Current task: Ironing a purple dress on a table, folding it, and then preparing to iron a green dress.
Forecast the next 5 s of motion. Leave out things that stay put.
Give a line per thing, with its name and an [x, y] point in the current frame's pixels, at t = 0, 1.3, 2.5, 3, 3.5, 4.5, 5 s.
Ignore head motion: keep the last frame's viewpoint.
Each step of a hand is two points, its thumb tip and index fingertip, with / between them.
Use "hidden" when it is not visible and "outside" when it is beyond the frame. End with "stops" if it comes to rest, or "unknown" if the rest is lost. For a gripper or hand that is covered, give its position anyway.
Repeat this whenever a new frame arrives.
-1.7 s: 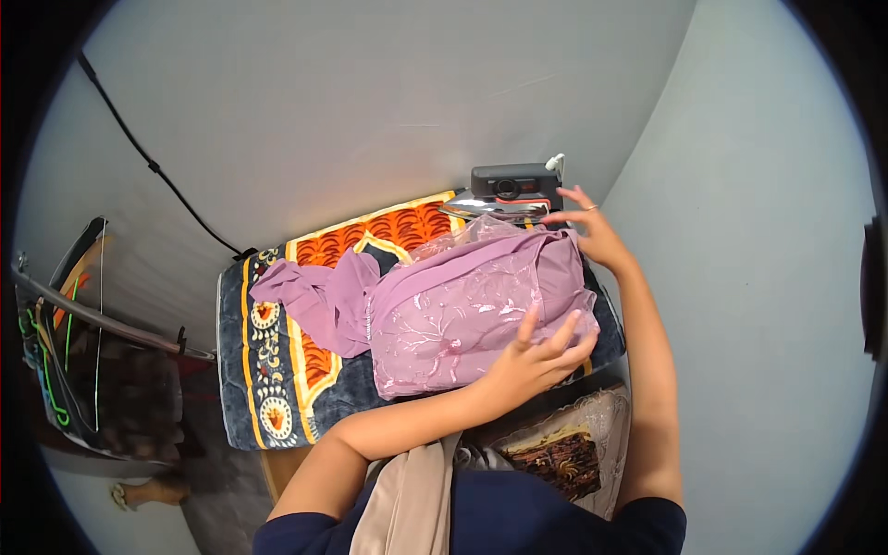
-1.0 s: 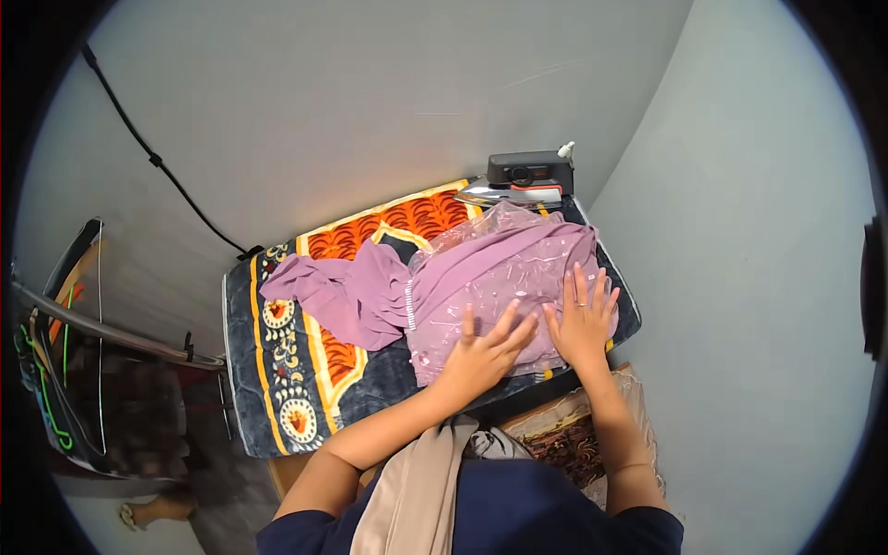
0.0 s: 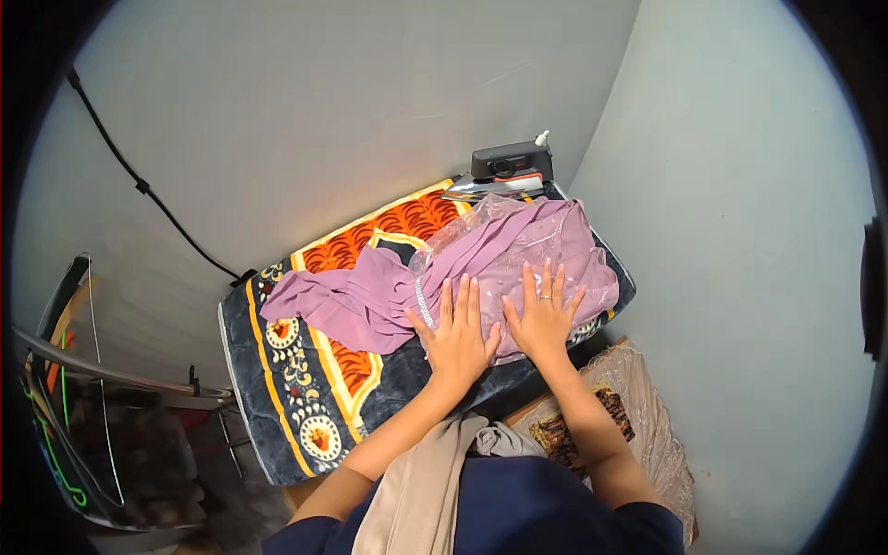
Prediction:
purple embroidered dress: [497, 280] [508, 288] [506, 289] [502, 288] [512, 287] [518, 284] [602, 295]
left hand: [493, 322]/[471, 282] [478, 271]/[473, 236] [518, 228]/[510, 213] [496, 261]/[461, 219] [497, 266]/[471, 226] [492, 270]/[480, 236] [576, 278]/[554, 228]

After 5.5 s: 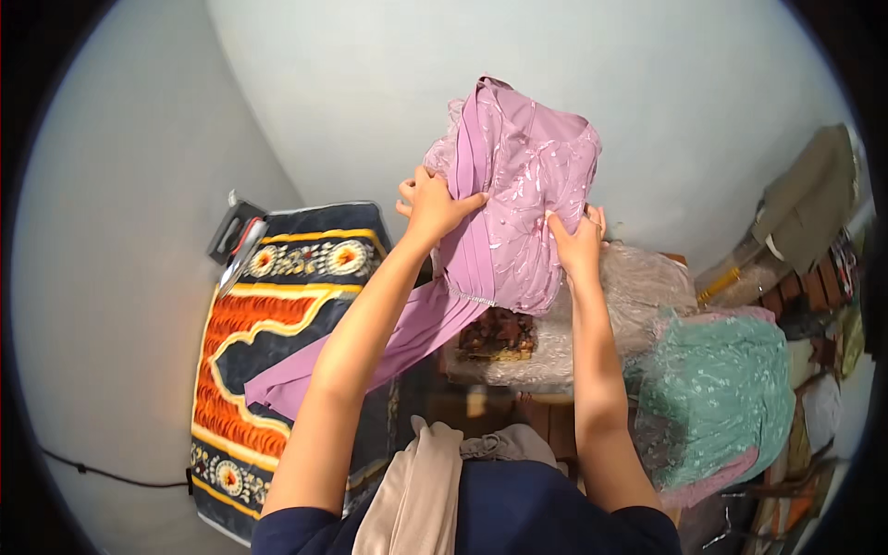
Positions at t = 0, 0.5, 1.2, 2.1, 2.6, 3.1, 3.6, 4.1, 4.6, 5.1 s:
purple embroidered dress: [513, 201] [635, 185] [628, 191] [615, 209] [627, 149] [607, 246] [565, 323] [559, 324] [555, 325] [551, 330]
left hand: [486, 202]/[441, 191] [626, 173]/[586, 160] [618, 190]/[589, 185] [604, 216]/[586, 213] [616, 162]/[602, 156] [593, 267]/[574, 250] [556, 331]/[533, 332] [548, 324]/[536, 330] [545, 337]/[527, 340] [550, 346]/[537, 331]
right hand: [544, 215]/[559, 208] [660, 191]/[666, 187] [651, 203]/[655, 199] [635, 224]/[642, 232] [652, 168]/[661, 177] [631, 270]/[640, 271] [584, 335]/[590, 338] [576, 326]/[583, 328] [571, 335]/[580, 340] [576, 335]/[594, 323]

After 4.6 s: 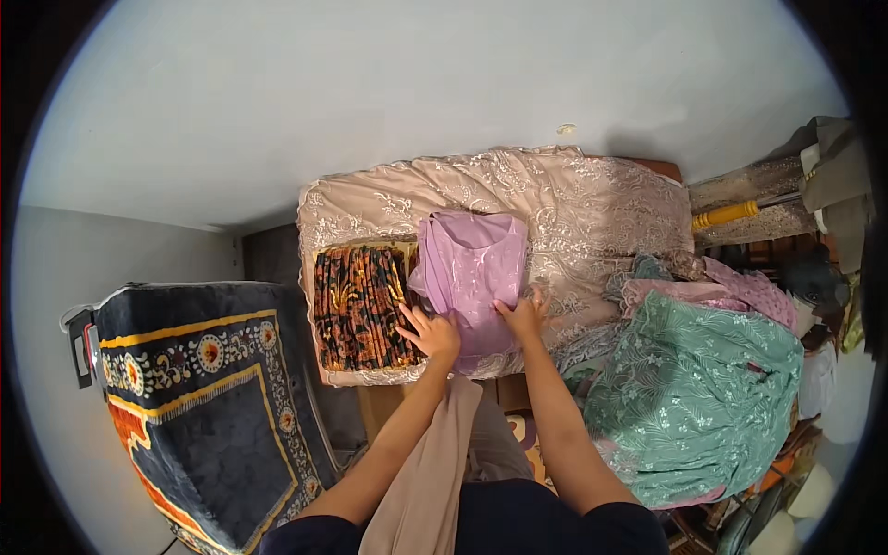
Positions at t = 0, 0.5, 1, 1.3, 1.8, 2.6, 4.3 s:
green floral dress: [690, 395] [690, 395] [690, 395] [690, 395] [690, 395] [690, 395] [768, 444]
left hand: [451, 315]/[429, 318] [456, 333]/[434, 315] [459, 326]/[445, 303] [445, 334]/[435, 306] unknown
right hand: [494, 302]/[510, 303] [493, 317]/[522, 295] [474, 326]/[490, 301] [504, 343]/[518, 318] [687, 412]/[719, 412] [757, 418]/[773, 423] unknown

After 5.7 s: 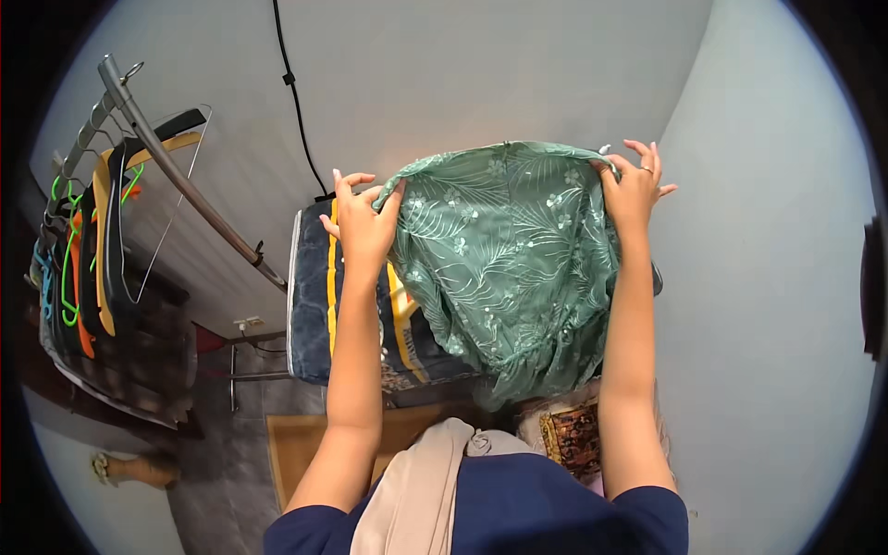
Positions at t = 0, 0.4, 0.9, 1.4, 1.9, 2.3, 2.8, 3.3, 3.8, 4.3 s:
green floral dress: [511, 271] [490, 279] [459, 266] [458, 303] [468, 293] [465, 295] [467, 295] [469, 297] [475, 282] [469, 283]
left hand: [403, 186]/[391, 195] [389, 207]/[381, 214] [339, 204]/[331, 213] [335, 255]/[323, 256] [420, 253]/[416, 225] [397, 241]/[371, 213] [412, 233]/[425, 207] [430, 212]/[440, 204] [358, 209]/[362, 205] [369, 253]/[366, 232]
right hand: [597, 162]/[603, 162] [533, 168]/[545, 168] [461, 119]/[472, 116] [415, 190]/[420, 172] [516, 271]/[530, 238] [523, 287]/[542, 264] [528, 283]/[537, 267] [568, 307]/[572, 294] [539, 183]/[537, 173] [519, 237]/[530, 210]

